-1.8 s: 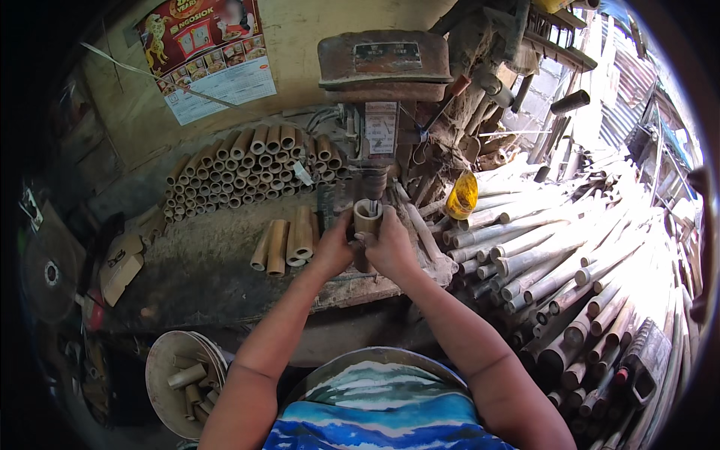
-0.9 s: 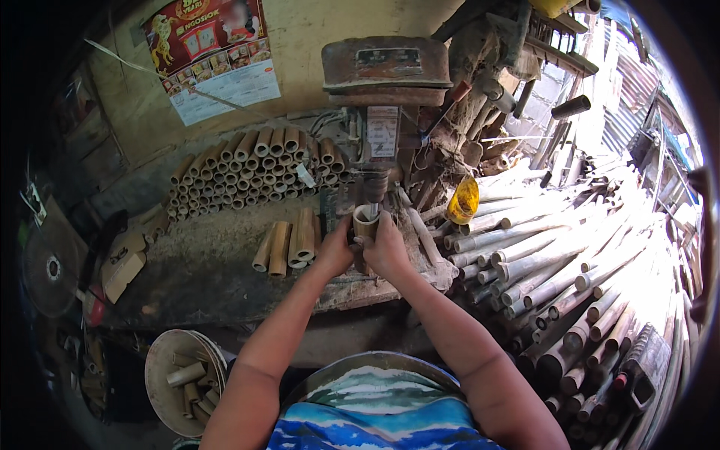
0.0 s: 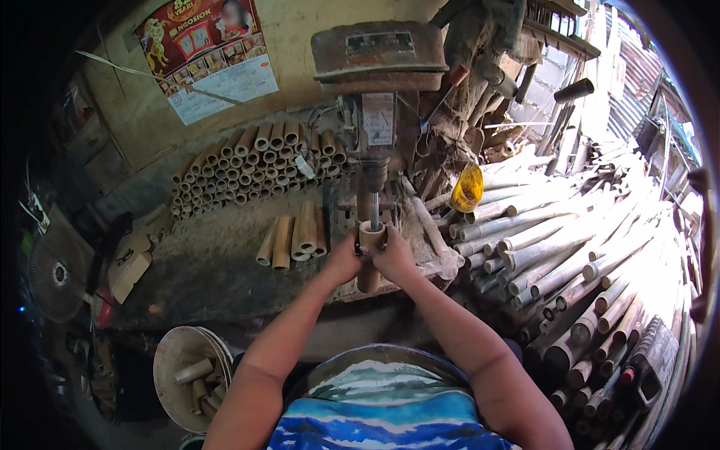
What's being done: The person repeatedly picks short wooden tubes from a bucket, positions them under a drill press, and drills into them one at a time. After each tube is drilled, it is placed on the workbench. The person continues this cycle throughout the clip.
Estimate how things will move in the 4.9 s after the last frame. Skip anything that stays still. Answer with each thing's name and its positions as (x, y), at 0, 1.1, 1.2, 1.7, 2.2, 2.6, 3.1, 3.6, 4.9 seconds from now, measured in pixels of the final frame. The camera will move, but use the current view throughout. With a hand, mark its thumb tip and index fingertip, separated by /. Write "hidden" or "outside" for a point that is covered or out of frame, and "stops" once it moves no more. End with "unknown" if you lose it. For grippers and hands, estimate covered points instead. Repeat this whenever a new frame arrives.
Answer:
short tan bamboo tube: (370, 252) (407, 292) (408, 293) (387, 277) (380, 249) (377, 236) stops
left hand: (371, 256)/(363, 227) (396, 304)/(405, 273) (396, 304)/(405, 273) (394, 292)/(378, 258) (388, 260)/(372, 230) (384, 245)/(371, 216) (384, 249)/(367, 220) (381, 251)/(364, 226) (377, 248)/(359, 225)
right hand: (365, 249)/(382, 231) (408, 263)/(398, 269) (410, 264)/(399, 269) (401, 272)/(388, 270) (371, 259)/(386, 234) (370, 246)/(382, 213) (374, 248)/(382, 219) (374, 252)/(381, 224) (374, 249)/(374, 222)

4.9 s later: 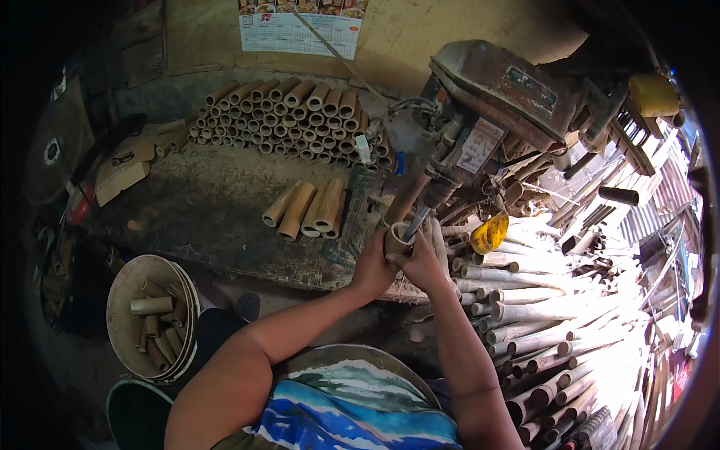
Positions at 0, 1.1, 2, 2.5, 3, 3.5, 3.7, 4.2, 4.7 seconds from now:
short tan bamboo tube: (397, 247) (399, 242) (387, 261) (406, 301) (387, 298) (391, 253) (398, 246) (397, 239) (397, 233)
left hand: (394, 255)/(387, 227) (402, 251)/(397, 215) (387, 269)/(389, 237) (398, 310)/(416, 284) (386, 300)/(375, 267) (392, 275)/(389, 236) (396, 266)/(394, 228) (396, 258)/(393, 221) (397, 256)/(391, 216)
right hand: (393, 256)/(401, 229) (391, 246)/(416, 229) (385, 266)/(406, 249) (425, 274)/(397, 284) (388, 297)/(385, 276) (383, 259)/(399, 237) (389, 251)/(405, 230) (389, 248)/(407, 224) (384, 243)/(402, 215)

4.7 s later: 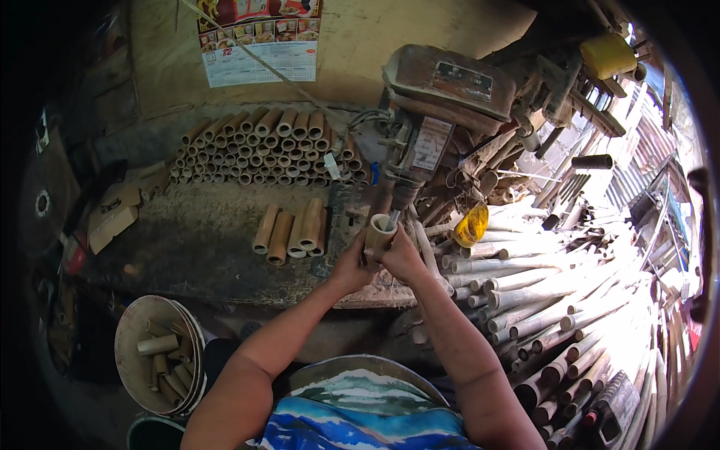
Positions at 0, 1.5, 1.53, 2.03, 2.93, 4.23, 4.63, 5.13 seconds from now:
left hand: (382, 263)/(370, 226) (391, 257)/(380, 219) (390, 258)/(380, 219) (389, 263)/(378, 225) (382, 264)/(369, 226) (384, 247)/(378, 209) (389, 250)/(383, 209) (379, 252)/(376, 212)
right hand: (367, 252)/(381, 223) (380, 248)/(394, 223) (380, 249)/(394, 223) (382, 254)/(395, 227) (370, 252)/(384, 225) (380, 240)/(395, 214) (385, 246)/(398, 220) (374, 246)/(392, 221)

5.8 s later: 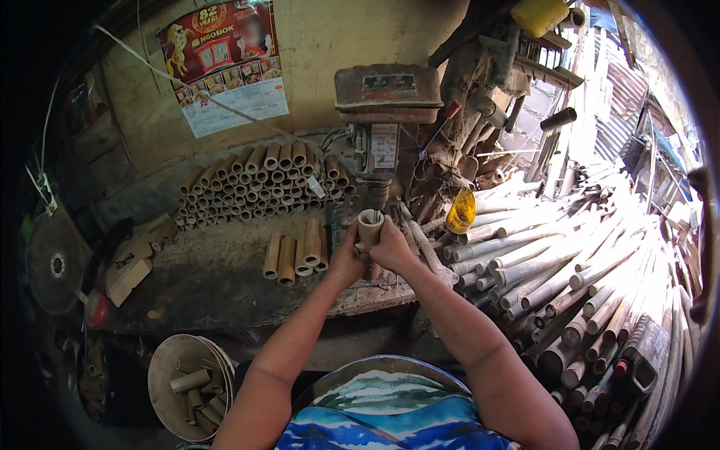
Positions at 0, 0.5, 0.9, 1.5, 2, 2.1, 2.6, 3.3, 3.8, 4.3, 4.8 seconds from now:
left hand: (367, 252)/(356, 218) (365, 245)/(355, 216) (368, 241)/(359, 213) (374, 241)/(369, 210) (375, 247)/(369, 216) (374, 248)/(368, 216) (364, 246)/(356, 217) (369, 239)/(363, 211) (377, 238)/(370, 212) (375, 244)/(366, 216) (364, 238)/(356, 215)
right hand: (362, 245)/(375, 222) (360, 242)/(372, 216) (359, 239)/(374, 212) (370, 236)/(385, 213) (373, 242)/(387, 222) (374, 242)/(386, 221) (366, 239)/(380, 217) (367, 231)/(385, 212) (372, 233)/(393, 214) (374, 240)/(391, 220) (368, 235)/(381, 216)

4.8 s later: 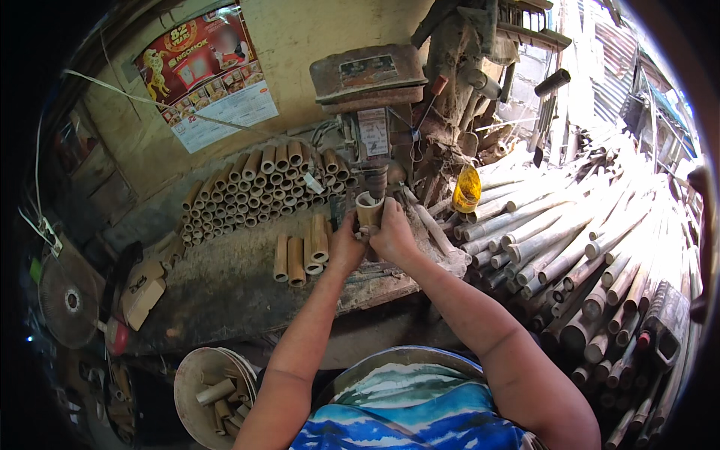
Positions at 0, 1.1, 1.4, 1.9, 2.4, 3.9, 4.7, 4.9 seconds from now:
short tan bamboo tube: (370, 222) (383, 224) (371, 222) (386, 230) (372, 235) (388, 273) (408, 294) (408, 293)
left hand: (369, 229)/(358, 207) (378, 235)/(373, 209) (366, 235)/(361, 208) (378, 242)/(371, 213) (368, 247)/(362, 217) (383, 289)/(374, 259) (393, 303)/(390, 275) (397, 305)/(391, 278)
right hand: (372, 225)/(383, 205) (379, 233)/(395, 210) (366, 233)/(385, 208) (384, 237)/(396, 216) (373, 243)/(385, 218) (380, 289)/(382, 262) (410, 308)/(395, 283) (411, 308)/(396, 281)

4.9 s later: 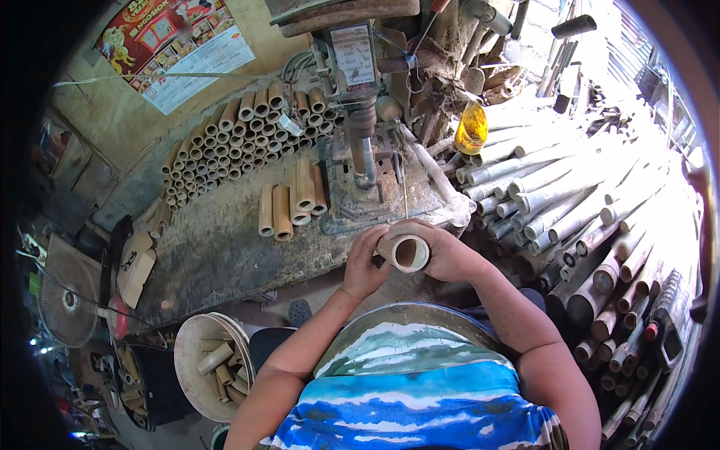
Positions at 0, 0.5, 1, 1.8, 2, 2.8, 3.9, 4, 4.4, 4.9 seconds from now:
short tan bamboo tube: (404, 251) (285, 218) (279, 190) (284, 197) stops
short pale bamboo tube: (215, 358) (215, 358) (215, 358) (215, 358) (215, 358) (215, 358) (217, 338) (208, 325) (283, 240) (367, 209)
left hand: (393, 258)/(385, 229) (306, 229)/(287, 223) (291, 198)/(272, 202) (240, 347)/(233, 349) (263, 358)/(262, 360) (262, 355)/(262, 353) (230, 339)/(208, 338) (225, 326)/(200, 322) (306, 253)/(275, 227) (375, 221)/(358, 204)
right hand: (407, 266)/(389, 235) (424, 252)/(422, 228) (439, 254)/(438, 237) (464, 273)/(465, 268) (465, 285)/(465, 280) (467, 282)/(468, 279) (458, 283)/(458, 279) (450, 282)/(449, 277) (376, 267)/(377, 230) (364, 229)/(377, 203)

